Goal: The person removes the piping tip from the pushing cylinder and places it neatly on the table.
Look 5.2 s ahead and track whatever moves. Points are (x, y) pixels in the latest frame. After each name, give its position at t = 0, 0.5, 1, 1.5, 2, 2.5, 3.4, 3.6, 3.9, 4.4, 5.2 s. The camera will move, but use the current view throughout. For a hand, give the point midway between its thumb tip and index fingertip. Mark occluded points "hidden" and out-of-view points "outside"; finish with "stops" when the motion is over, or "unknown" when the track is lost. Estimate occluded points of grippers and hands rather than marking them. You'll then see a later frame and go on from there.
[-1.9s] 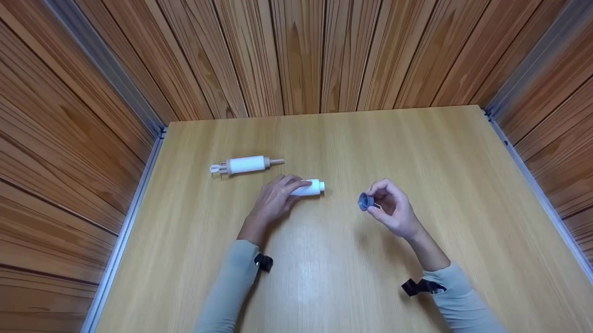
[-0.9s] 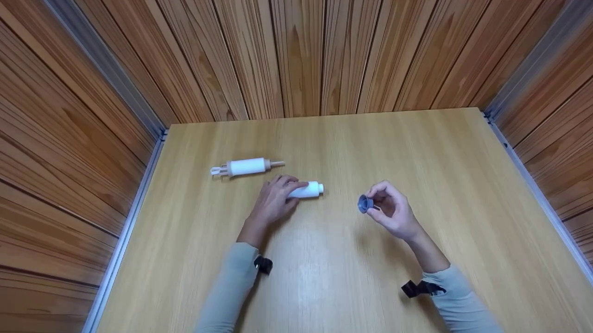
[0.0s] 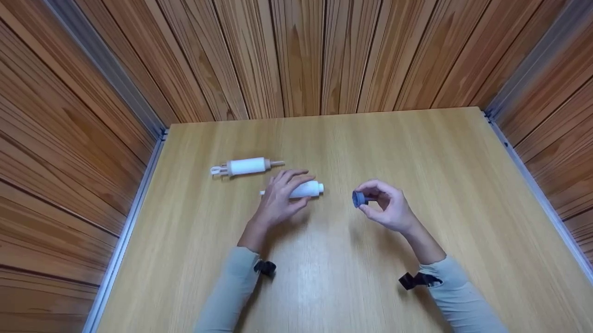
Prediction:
gray coupler ring: (359, 198) (352, 190) (345, 190) (341, 191) (338, 191) stops
gray piping tip: (369, 199) (362, 194) (356, 193) (351, 193) (348, 194) (347, 194) (341, 190) stops
left hand: (316, 188) (324, 187) (330, 188) (335, 192) stops
right hand: (364, 200) (357, 193) (351, 192) (347, 192) stops

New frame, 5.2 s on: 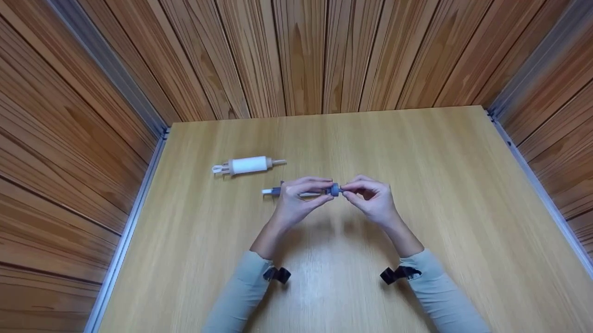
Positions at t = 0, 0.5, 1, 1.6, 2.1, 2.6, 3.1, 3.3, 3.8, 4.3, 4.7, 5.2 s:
gray coupler ring: (335, 190) (335, 190) (337, 189) (339, 190) (342, 186) (344, 186) (358, 183) (365, 182) (384, 182) (398, 177) stops
gray piping tip: (338, 190) (338, 190) (336, 189) (335, 190) (333, 189) (334, 189) (340, 185) (345, 181) (355, 173) (365, 171) (369, 173) (369, 181)
left hand: (337, 191) (336, 191) (338, 190) (340, 191) (336, 191) (335, 191) (338, 187) (343, 183) (353, 176) (363, 173) (368, 174) (368, 181)
right hand: (348, 192) (349, 191) (350, 189) (346, 190) (350, 188) (352, 188) (366, 186) (374, 185) (392, 185) (405, 180) stops

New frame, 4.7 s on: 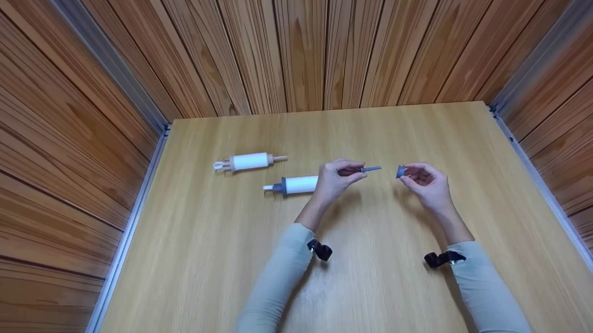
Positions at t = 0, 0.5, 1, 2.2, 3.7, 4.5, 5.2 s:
gray piping tip: (370, 169) (369, 177) (368, 181) stops
left hand: (369, 170) (369, 177) (369, 181) (368, 181) (351, 160) (312, 151) (290, 151)

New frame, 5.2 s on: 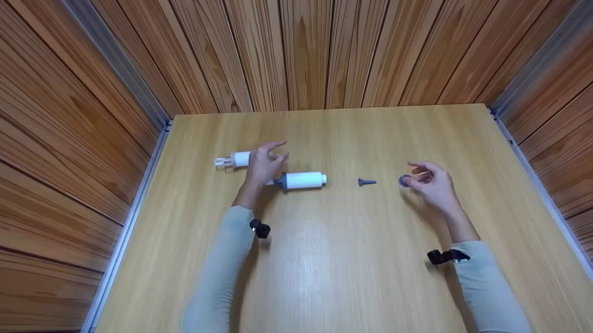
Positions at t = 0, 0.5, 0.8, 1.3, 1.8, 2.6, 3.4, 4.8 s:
white and pink piping syringe: (246, 159) (246, 159) (246, 159) (252, 158) (250, 161) (248, 164) (249, 158) (280, 163)
left hand: (291, 148) (275, 150) (269, 154) (263, 159) (260, 161) (257, 162) (256, 158) (288, 165)
right hand: (411, 173) (398, 174) (393, 173) (385, 175) (385, 171) (379, 171) (378, 170) (362, 179)

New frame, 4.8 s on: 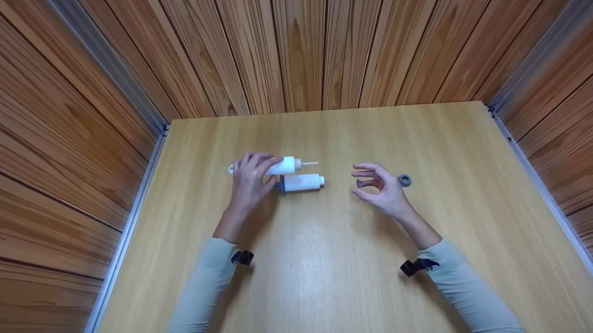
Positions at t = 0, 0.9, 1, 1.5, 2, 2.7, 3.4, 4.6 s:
white and pink piping syringe: (276, 166) (300, 174) (302, 175) (311, 180) (317, 186) (318, 188) (319, 193) (320, 199)
left hand: (285, 167) (308, 176) (310, 177) (319, 182) (326, 188) (330, 190) (334, 197) (336, 201)
right hand: (360, 180) (350, 181) (350, 181) (347, 182) (344, 186) (346, 191) (346, 194) (349, 199)

